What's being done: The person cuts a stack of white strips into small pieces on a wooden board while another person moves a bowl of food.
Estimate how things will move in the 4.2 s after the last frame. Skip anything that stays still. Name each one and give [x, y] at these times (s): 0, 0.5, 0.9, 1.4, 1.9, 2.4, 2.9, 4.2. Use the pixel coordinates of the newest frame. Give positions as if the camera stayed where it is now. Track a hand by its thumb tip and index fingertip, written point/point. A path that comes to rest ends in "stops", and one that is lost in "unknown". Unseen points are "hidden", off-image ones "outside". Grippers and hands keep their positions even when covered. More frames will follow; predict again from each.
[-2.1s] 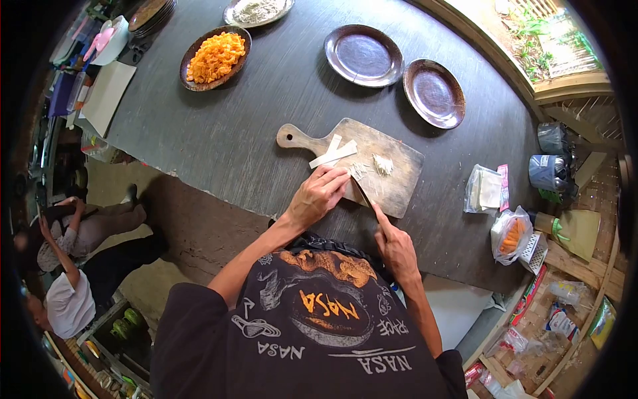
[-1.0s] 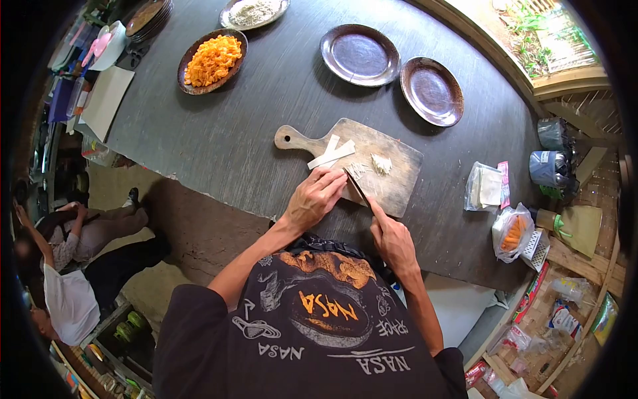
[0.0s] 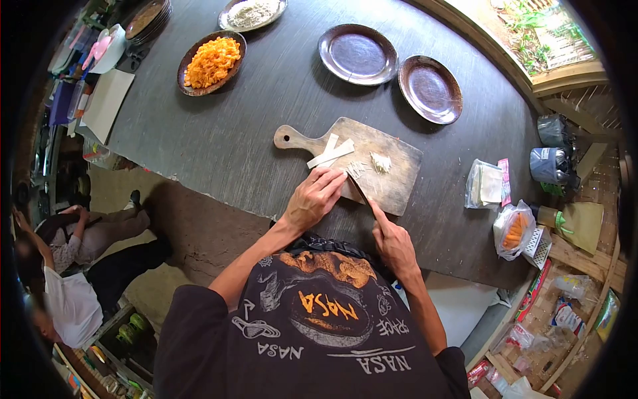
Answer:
kitchen knife: [361, 190] [361, 191] [357, 186] [359, 189] [361, 191] [360, 191] [358, 188] [375, 184]
left hand: [339, 187]/[343, 173] [339, 187]/[342, 172] [338, 187]/[343, 172] [338, 187]/[343, 173] [338, 187]/[343, 172] [338, 186]/[341, 173] [337, 187]/[342, 174] [348, 179]/[355, 166]
right hand: [376, 225]/[373, 195] [376, 224]/[373, 193] [373, 219]/[369, 191] [374, 222]/[371, 192] [376, 225]/[372, 194] [376, 225]/[373, 194] [375, 219]/[371, 191] [384, 214]/[386, 187]

